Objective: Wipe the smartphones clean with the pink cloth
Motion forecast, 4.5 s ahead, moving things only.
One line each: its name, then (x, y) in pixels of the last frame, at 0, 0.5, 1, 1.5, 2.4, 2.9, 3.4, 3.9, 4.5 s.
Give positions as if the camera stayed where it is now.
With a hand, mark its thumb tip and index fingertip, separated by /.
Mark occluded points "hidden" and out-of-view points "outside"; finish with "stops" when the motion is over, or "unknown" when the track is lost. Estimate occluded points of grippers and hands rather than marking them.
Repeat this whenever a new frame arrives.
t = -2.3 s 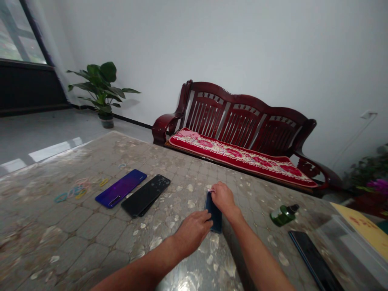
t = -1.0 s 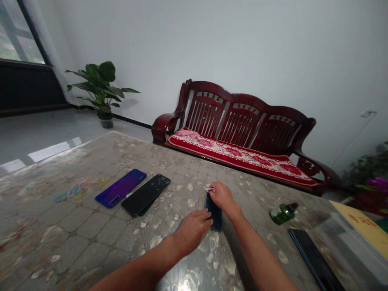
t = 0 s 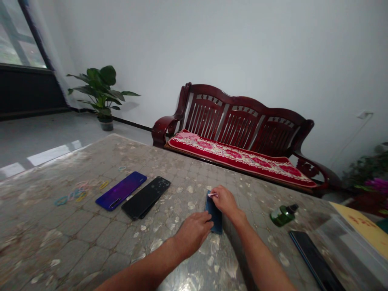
pink cloth: (212, 195) (213, 195) (213, 196) (214, 200) (215, 204) (218, 206) (220, 205) (220, 203) (219, 207)
left hand: (209, 231)/(214, 229) (208, 231)/(214, 229) (209, 231)/(214, 229) (209, 232)/(214, 230) (210, 231)/(213, 228) (208, 231)/(213, 226) (207, 230)/(211, 221) stops
right hand: (214, 196)/(211, 198) (214, 196)/(211, 198) (215, 197)/(212, 199) (217, 200)/(212, 202) (219, 204)/(213, 205) (222, 206)/(217, 207) (224, 206)/(218, 207) (222, 204)/(217, 205) (222, 207)/(217, 210)

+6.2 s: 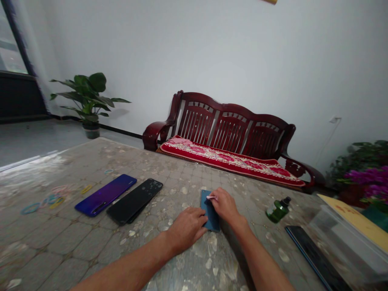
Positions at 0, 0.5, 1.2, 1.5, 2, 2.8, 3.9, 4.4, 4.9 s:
pink cloth: (211, 197) (210, 198) (207, 202) (206, 193) (206, 202) (204, 206) (214, 202) (216, 204) (217, 210)
right hand: (213, 198)/(209, 200) (211, 200)/(208, 202) (210, 204)/(205, 206) (208, 195)/(204, 196) (209, 204)/(203, 206) (208, 207)/(202, 208) (217, 204)/(212, 204) (220, 207)/(213, 208) (220, 212)/(214, 213)

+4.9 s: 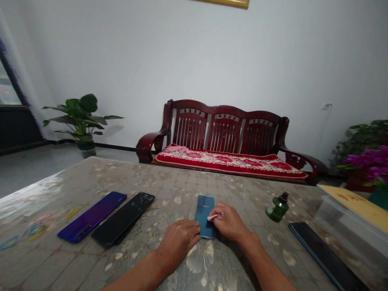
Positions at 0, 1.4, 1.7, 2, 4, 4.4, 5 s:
pink cloth: (213, 217) (209, 212) (207, 219) (208, 211) (201, 216) (201, 212) (206, 214)
right hand: (216, 218)/(210, 220) (212, 214)/(206, 216) (211, 221)/(204, 223) (211, 213)/(206, 215) (204, 216)/(198, 219) (204, 213)/(199, 215) (209, 215)/(203, 216)

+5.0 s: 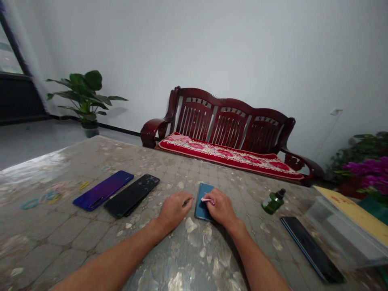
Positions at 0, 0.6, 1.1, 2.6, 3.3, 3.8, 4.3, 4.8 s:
pink cloth: (206, 200) (210, 199) (211, 200) (210, 199) (206, 202) (205, 200) (204, 208) (205, 213)
left hand: (190, 201)/(193, 202) (188, 202)/(199, 193) (193, 195)/(202, 191) (197, 196)/(201, 192) stops
right hand: (209, 201)/(204, 202) (212, 201)/(206, 201) (214, 202)/(207, 203) (214, 202)/(207, 202) (210, 204)/(204, 204) (209, 201)/(202, 202) (208, 209)/(201, 210) (209, 214)/(201, 215)

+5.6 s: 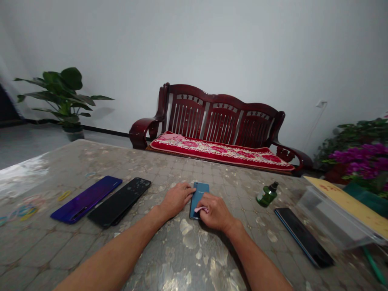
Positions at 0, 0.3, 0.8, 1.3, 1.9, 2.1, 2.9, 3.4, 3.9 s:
pink cloth: (200, 209) (204, 203) (205, 200) (204, 204) (204, 206) (213, 196) (220, 193) (212, 191) (199, 198)
teal smartphone: (199, 200) (199, 201) (199, 201) (199, 201) (199, 200) (200, 201) (200, 197) (194, 197) (191, 197)
left hand: (190, 196)/(196, 191) (191, 195)/(196, 191) (191, 195)/(196, 191) (191, 195)/(196, 191) (191, 196)/(196, 192) (191, 197)/(196, 193) (186, 203)/(195, 188) (183, 207)/(190, 190) (187, 208)/(190, 190)
right hand: (205, 210)/(198, 212) (208, 206)/(202, 206) (210, 203)/(204, 203) (208, 206)/(202, 206) (205, 210)/(200, 212) (209, 198)/(207, 200) (218, 188)/(216, 190) (210, 191)/(208, 192) (203, 198)/(200, 201)

